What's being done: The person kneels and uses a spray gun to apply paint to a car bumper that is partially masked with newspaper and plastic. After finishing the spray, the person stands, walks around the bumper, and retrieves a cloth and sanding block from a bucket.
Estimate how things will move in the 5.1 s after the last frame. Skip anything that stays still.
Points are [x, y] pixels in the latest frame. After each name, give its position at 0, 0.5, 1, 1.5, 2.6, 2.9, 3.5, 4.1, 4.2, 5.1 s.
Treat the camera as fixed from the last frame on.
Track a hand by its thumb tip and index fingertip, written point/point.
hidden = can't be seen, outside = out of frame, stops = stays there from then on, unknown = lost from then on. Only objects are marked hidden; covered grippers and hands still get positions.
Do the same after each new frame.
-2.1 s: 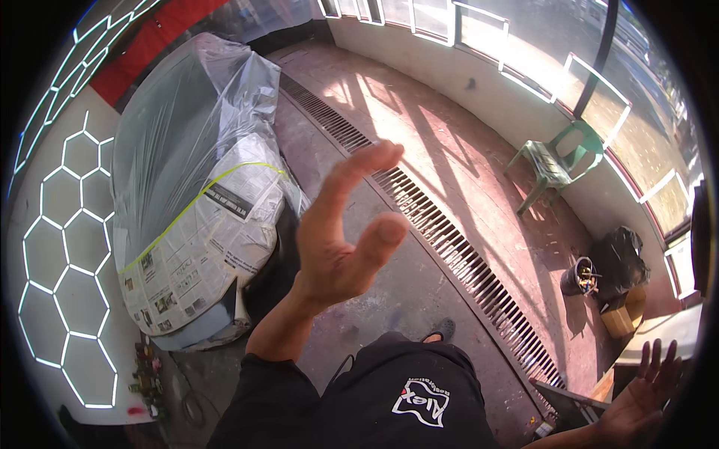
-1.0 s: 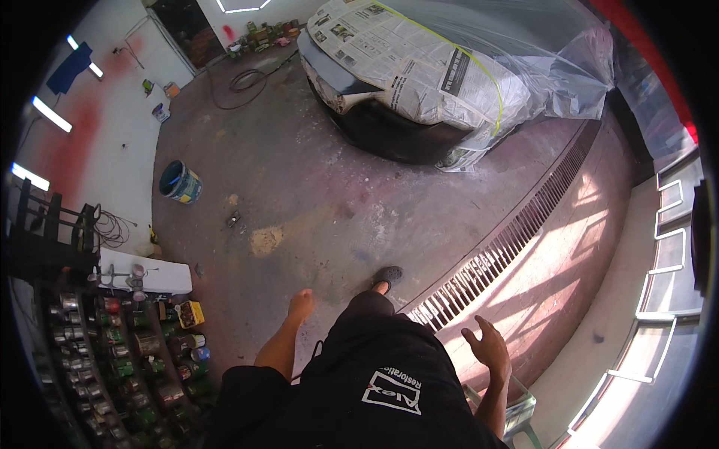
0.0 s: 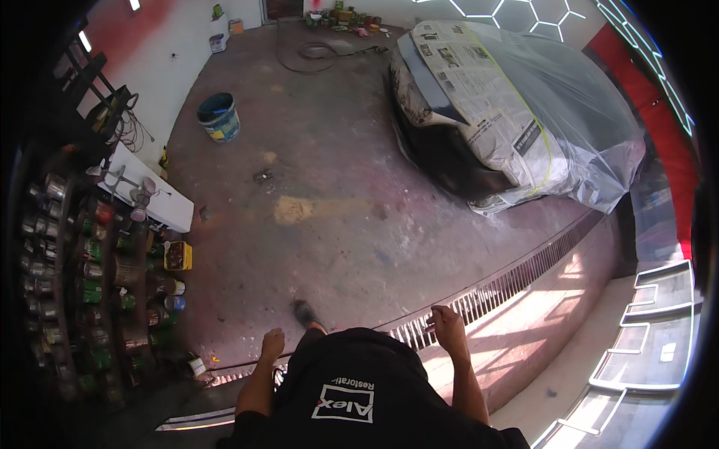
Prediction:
left hand: [284, 335]/[285, 333] [293, 301]/[290, 305] [378, 182]/[363, 181] [447, 106]/[431, 103] [434, 79]/[418, 79] [447, 97]/[430, 96] [384, 181]/[375, 200] [370, 147]/[373, 156] [359, 141]/[360, 148] [237, 89]/[237, 98]
right hand: [436, 317]/[434, 314] [389, 290]/[389, 299] [451, 231]/[456, 237] [486, 224]/[490, 239] [506, 195]/[506, 212] [509, 191]/[509, 204] [464, 153]/[469, 163] [368, 117]/[371, 121] [356, 118]/[357, 121] [287, 80]/[288, 85]

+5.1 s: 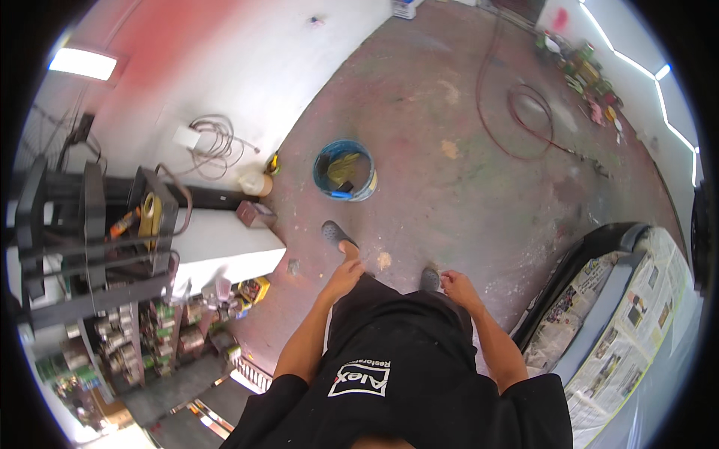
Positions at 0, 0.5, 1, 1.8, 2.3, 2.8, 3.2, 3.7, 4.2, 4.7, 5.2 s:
large gray sandpaper sheet: hidden hidden hidden hidden hidden [343, 187] [339, 187] [341, 189] [339, 162] [344, 162] hidden
left hand: [360, 266]/[360, 264] [301, 203]/[303, 205] [332, 174]/[334, 177] [339, 210]/[339, 218] [346, 202]/[349, 207] [342, 182]/[340, 184] [334, 180]/[333, 181] [334, 180]/[333, 179] [326, 158]/[326, 155] [334, 161]/[332, 154] [336, 193]/[335, 198]
right hand: [441, 278]/[439, 279] [400, 249]/[402, 253] [352, 193]/[353, 199] [361, 261]/[367, 262] [366, 266]/[368, 270] [358, 192]/[361, 194] [356, 189]/[362, 195] [362, 191]/[365, 197] [363, 194]/[362, 197] [364, 189]/[364, 189] [362, 213]/[359, 216]

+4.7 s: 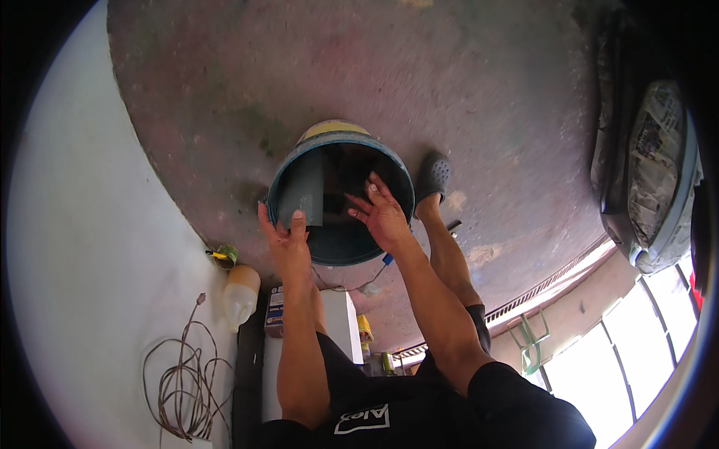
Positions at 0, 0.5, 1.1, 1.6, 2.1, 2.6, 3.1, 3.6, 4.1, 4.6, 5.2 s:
large gray sandpaper sheet: [303, 191] hidden hidden hidden hidden hidden hidden hidden hidden hidden [355, 169]
yellow cloth: hidden hidden hidden [345, 183] [353, 188] [321, 198] [321, 198] [321, 198] [334, 186] [347, 175] [366, 216]
dark folded sandpaper piece: hidden hidden hidden hidden [357, 217] [360, 226] [332, 221] hidden hidden hidden hidden
left hand: [293, 218]/[269, 203] [323, 211]/[323, 210] [329, 186]/[336, 185] [320, 198]/[327, 196] [351, 229]/[347, 219] [325, 210]/[323, 206] [337, 227]/[337, 232] [343, 225]/[331, 222] [316, 161]/[325, 162] [324, 161]/[338, 162] [346, 204]/[343, 198]
right hand: [377, 185]/[367, 177] [362, 176]/[358, 179] [344, 191]/[342, 193] [361, 197]/[366, 190] [375, 203]/[375, 205] [374, 211]/[368, 216] [370, 200]/[371, 194] [321, 177]/[323, 170] [336, 175]/[335, 160] [342, 180]/[345, 164] [371, 197]/[376, 184]

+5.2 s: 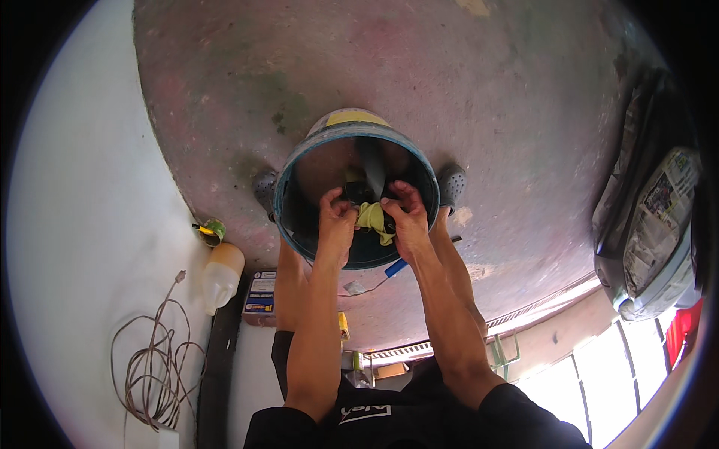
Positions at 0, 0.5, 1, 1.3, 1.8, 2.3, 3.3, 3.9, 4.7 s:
large gray sandpaper sheet: [372, 166] hidden hidden hidden hidden hidden hidden hidden [311, 191]
yellow cloth: [374, 219] [353, 203] [353, 203] hidden hidden hidden hidden [366, 195] [386, 212]
dark sandpaper piece with tan back: hidden hidden [376, 209] [356, 194] [358, 201] [365, 210] hidden hidden hidden
left hand: [355, 202]/[352, 195] [320, 211]/[313, 207] [371, 207]/[356, 192] [353, 212]/[326, 190] [348, 207]/[349, 209] [354, 216]/[355, 220] [318, 169]/[325, 171] [342, 157]/[350, 157] [342, 200]/[322, 187]
right hand: [385, 200]/[391, 186] [396, 208]/[401, 176] [400, 199]/[404, 172] [369, 202]/[370, 199] [371, 207]/[366, 208] [376, 193]/[365, 202] [376, 162]/[384, 152] [361, 181]/[368, 172] [384, 195]/[379, 191]

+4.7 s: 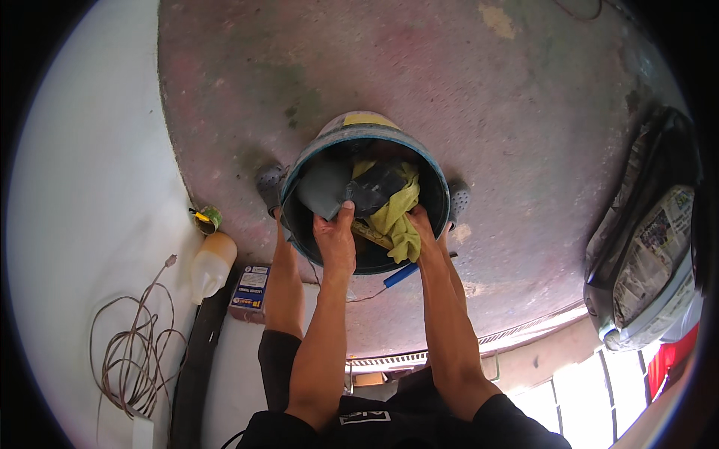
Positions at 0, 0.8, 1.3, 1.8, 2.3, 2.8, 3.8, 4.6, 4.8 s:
large gray sandpaper sheet: [322, 189] [368, 208] [332, 191] [334, 205] [331, 205] [323, 187] stops
yellow cloth: [395, 219] [370, 165] [370, 165] [370, 165] [370, 165] [370, 165] hidden hidden hidden
worn black sandpaper piece: hidden hidden [357, 188] [385, 182] [386, 195] [363, 223] [374, 195] [345, 181] [336, 187]
left hand: [350, 203]/[331, 186] [342, 202]/[366, 199] [327, 213]/[365, 199] [324, 214]/[348, 199] [329, 205]/[339, 190] [336, 255]/[326, 233] [367, 207]/[366, 206] [359, 199]/[334, 188] [351, 195]/[330, 187]
right hand: [391, 202]/[386, 198] [376, 226]/[398, 209] [347, 257]/[350, 227] [369, 216]/[367, 209] [400, 199]/[395, 199] [380, 203]/[381, 199] [384, 196]/[391, 183] [383, 165]/[378, 177] [356, 163]/[352, 170]

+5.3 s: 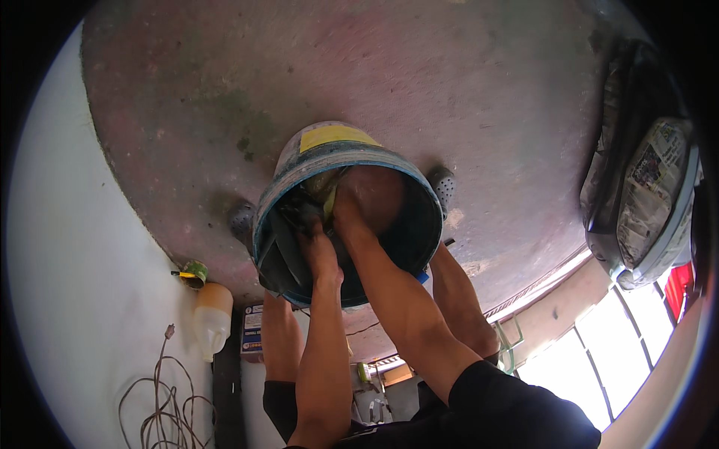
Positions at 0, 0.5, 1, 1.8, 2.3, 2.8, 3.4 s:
yellow cloth: [326, 193] [354, 203] [354, 203] [354, 203] [354, 203] hidden hidden
yellow sanding block with gray sandpaper: hidden [352, 218] [324, 230] [310, 234] [348, 250] [356, 249] hidden
left hand: [317, 218]/[306, 215] [373, 226]/[360, 215] [323, 229]/[327, 225] [311, 230]/[320, 228] [340, 247]/[338, 245] [333, 240]/[333, 232] [336, 255]/[321, 257]
right hand: [328, 187]/[332, 181] [356, 246]/[370, 216] [369, 177]/[373, 163] [376, 189]/[373, 187] [355, 258]/[363, 248] [366, 242]/[370, 235] [376, 227]/[369, 228]

